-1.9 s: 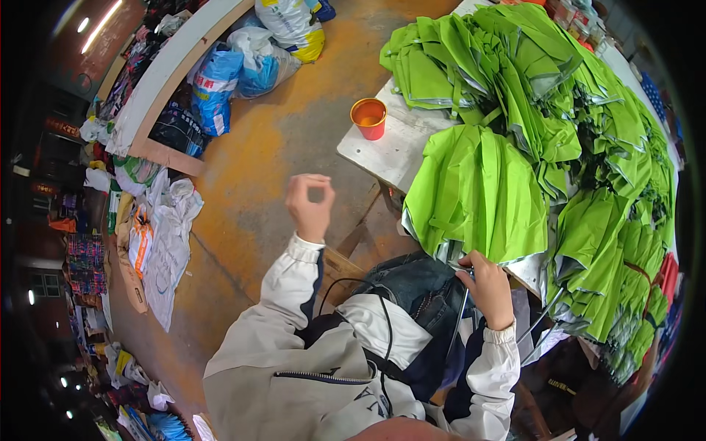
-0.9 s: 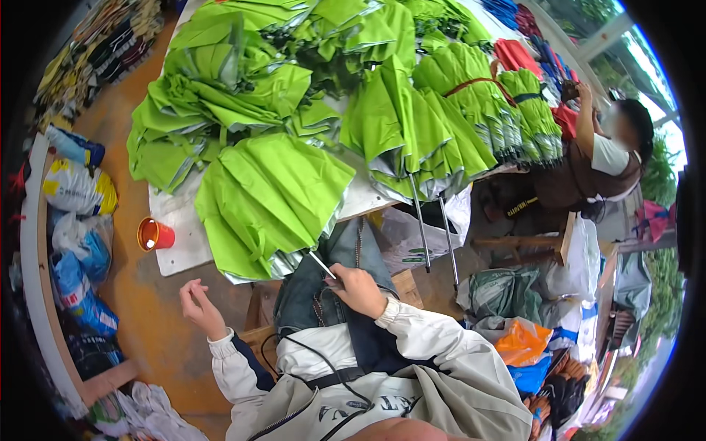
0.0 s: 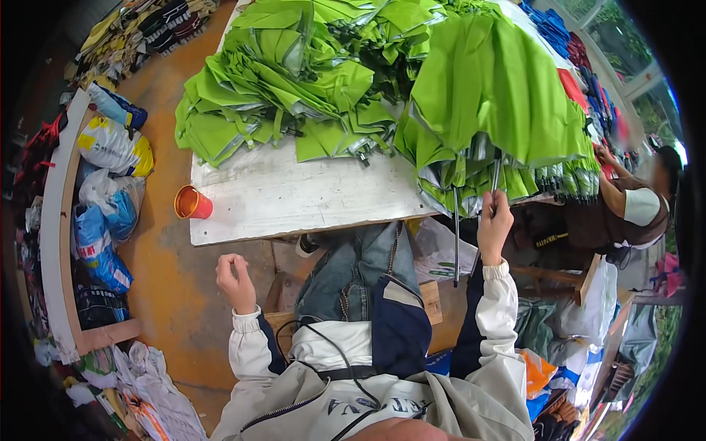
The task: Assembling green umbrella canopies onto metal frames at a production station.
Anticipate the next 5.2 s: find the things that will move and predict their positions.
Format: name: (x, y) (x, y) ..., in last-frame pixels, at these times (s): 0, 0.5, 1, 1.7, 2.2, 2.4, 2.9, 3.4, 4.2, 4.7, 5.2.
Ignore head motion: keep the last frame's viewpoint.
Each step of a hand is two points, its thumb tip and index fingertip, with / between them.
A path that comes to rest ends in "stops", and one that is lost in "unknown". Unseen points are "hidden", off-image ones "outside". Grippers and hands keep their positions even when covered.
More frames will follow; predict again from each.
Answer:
green folding umbrella: (491, 94) (465, 117) (444, 120) stops
green folding umbrella: (342, 132) (342, 132) (342, 132) (335, 133) (342, 134) (343, 140) (343, 158) (344, 193) (337, 215) (329, 213) (325, 194)
small dark thread snips: hidden hidden (418, 229) (376, 163) (374, 167) (377, 176) (377, 209) (372, 272) (362, 275) (356, 256) (381, 229)
left hand: (237, 257)/(239, 262) (243, 255)/(244, 257) (262, 256)/(262, 259) (279, 265)/(279, 270) (287, 264)/(286, 267) (287, 264)/(286, 266) (296, 264)/(296, 266) (360, 274)/(357, 276) (347, 288)/(335, 291) (340, 299)/(326, 302) (338, 375)/(322, 371)
right hand: (486, 194)/(489, 200) (466, 192)/(472, 192) (410, 225)/(410, 221) (375, 171)/(373, 156) (373, 172)/(375, 161) (374, 183)/(379, 170) (374, 215)/(381, 201) (363, 274)/(369, 259) (349, 281)/(346, 264) (346, 260)/(347, 248) (364, 230)/(369, 217)

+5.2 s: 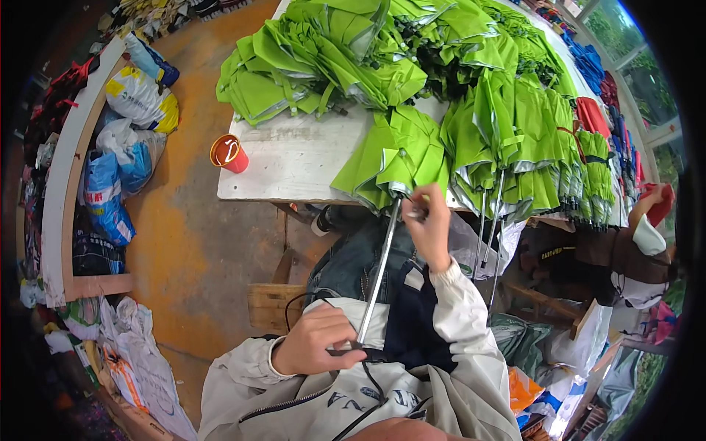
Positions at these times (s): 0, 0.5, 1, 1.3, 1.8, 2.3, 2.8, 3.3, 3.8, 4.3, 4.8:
green folding umbrella: (395, 157) (417, 160) (404, 126) (376, 163) stops
small dark thread snips: (417, 213) (458, 296) (441, 288) (434, 285) (424, 281) (415, 243) (405, 243) (396, 244) (385, 245) (379, 245) (388, 244)
left hand: (358, 351)/(343, 344) (405, 365)/(406, 359) (398, 336)/(401, 329) (390, 313)/(394, 308) (375, 239)/(384, 235) (366, 244)/(367, 240) (365, 252)/(369, 244) (349, 243)/(351, 241) (348, 245)/(348, 243) (357, 250)/(358, 243) (346, 251)/(343, 248)
right hand: (400, 211)/(408, 199) (431, 295)/(426, 291) (454, 256)/(459, 246) (420, 266)/(426, 259) (413, 282)/(414, 265) (406, 242)/(398, 223) (392, 219)/(372, 211) (379, 237)/(375, 231) (368, 245)/(370, 241) stops

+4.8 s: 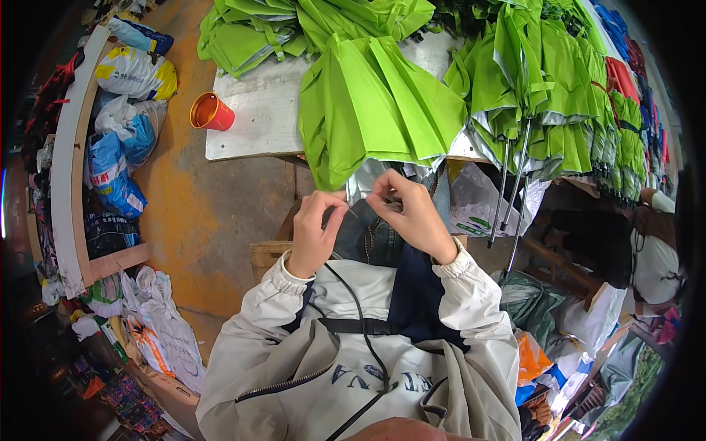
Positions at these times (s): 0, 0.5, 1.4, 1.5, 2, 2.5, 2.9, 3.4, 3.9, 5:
left hand: (344, 209)/(341, 205) (341, 209)/(339, 205) (340, 207)/(338, 204) (340, 208)/(338, 206) (346, 211)/(344, 206) (341, 210)/(339, 206) (334, 209)/(334, 209) (292, 200)/(292, 201) (254, 203)/(256, 183) (377, 200)/(382, 190)
right hand: (370, 204)/(373, 194) (377, 223)/(377, 197) (371, 215)/(370, 199) (370, 217)/(370, 199) (376, 217)/(375, 202) (374, 217)/(369, 198) (375, 209)/(378, 191) (377, 208)/(377, 187) (377, 207)/(377, 184) (422, 202)/(416, 190)

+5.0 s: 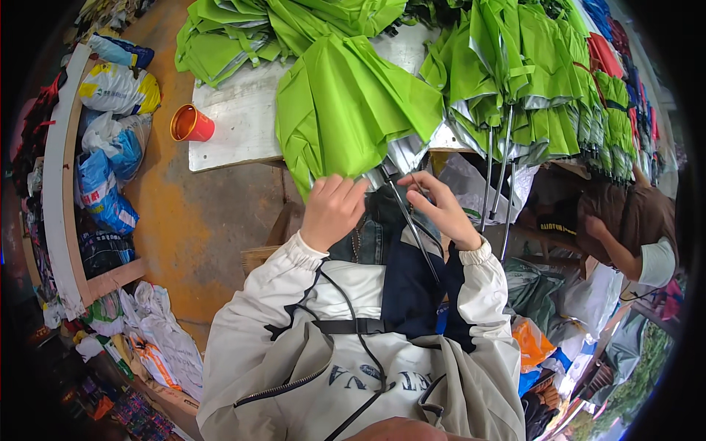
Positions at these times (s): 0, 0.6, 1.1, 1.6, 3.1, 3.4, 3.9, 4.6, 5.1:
green folding umbrella: (353, 110) (352, 109) (343, 110) (342, 110) (339, 113) (334, 112) (331, 114) stops
small dark thread snips: hidden (379, 219) (356, 225) (355, 224) hidden hidden hidden hidden hidden
left hand: (361, 198)/(365, 188) (338, 200)/(338, 196) (322, 214)/(326, 204) (324, 211)/(322, 204) (335, 209)/(332, 204) (333, 208)/(332, 202) (335, 208)/(332, 204) (336, 206)/(332, 205) (322, 209)/(318, 209)
right hand: (407, 197)/(399, 185) (372, 222)/(361, 205) (343, 232)/(335, 213) (342, 231)/(335, 212) (350, 215)/(351, 206) (348, 215)/(350, 205) (349, 214)/(351, 204) (349, 212)/(350, 203) (356, 212)/(351, 189)

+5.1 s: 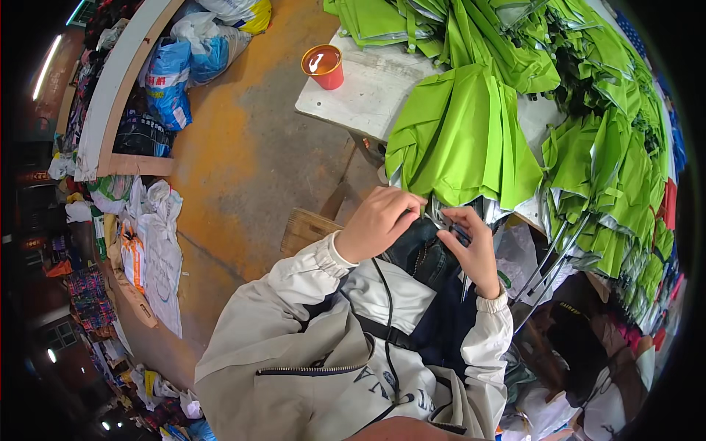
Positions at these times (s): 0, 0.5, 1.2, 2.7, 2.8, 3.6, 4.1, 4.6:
small dark thread snips: hidden hidden hidden (442, 249) (443, 249) (446, 240) (436, 229) (436, 230)
left hand: (416, 216)/(413, 213) (280, 159)/(282, 151) (298, 154)/(300, 139) (424, 222)/(428, 217) (425, 221)/(427, 216) (425, 219)/(434, 213) stops
right hand: (439, 233)/(445, 211) (437, 235)/(440, 204) (442, 237)/(447, 205) (431, 248)/(428, 226) (431, 247)/(427, 227) (436, 242)/(443, 225) (431, 235)/(431, 224) (431, 234)/(429, 228)

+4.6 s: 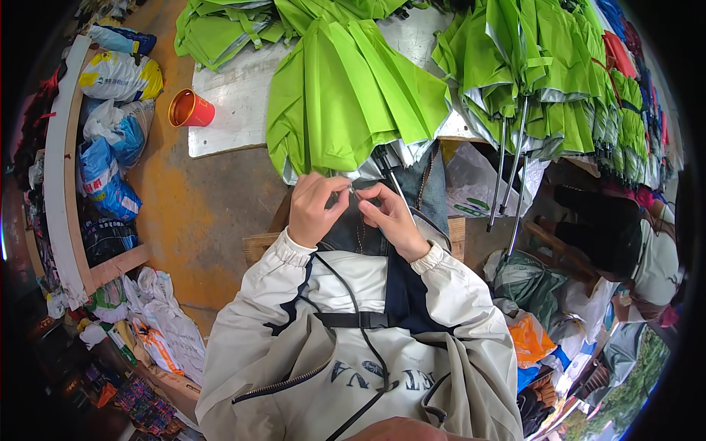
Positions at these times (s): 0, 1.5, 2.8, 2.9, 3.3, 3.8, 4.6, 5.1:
green folding umbrella: (352, 95) (354, 95) (338, 101) (347, 103) (342, 98) stops
small dark thread snips: (364, 197) (386, 210) hidden hidden hidden hidden hidden hidden
left hand: (342, 190)/(343, 183) (359, 193)/(357, 186) (359, 192)/(354, 191) (368, 189)/(363, 188) (364, 183)/(359, 182) (361, 184)/(357, 182) stops
right hand: (360, 204)/(357, 199) (374, 216)/(368, 190) (376, 196)/(374, 190) (384, 196)/(384, 189) (381, 190)/(383, 183) (374, 188)/(378, 182) stops

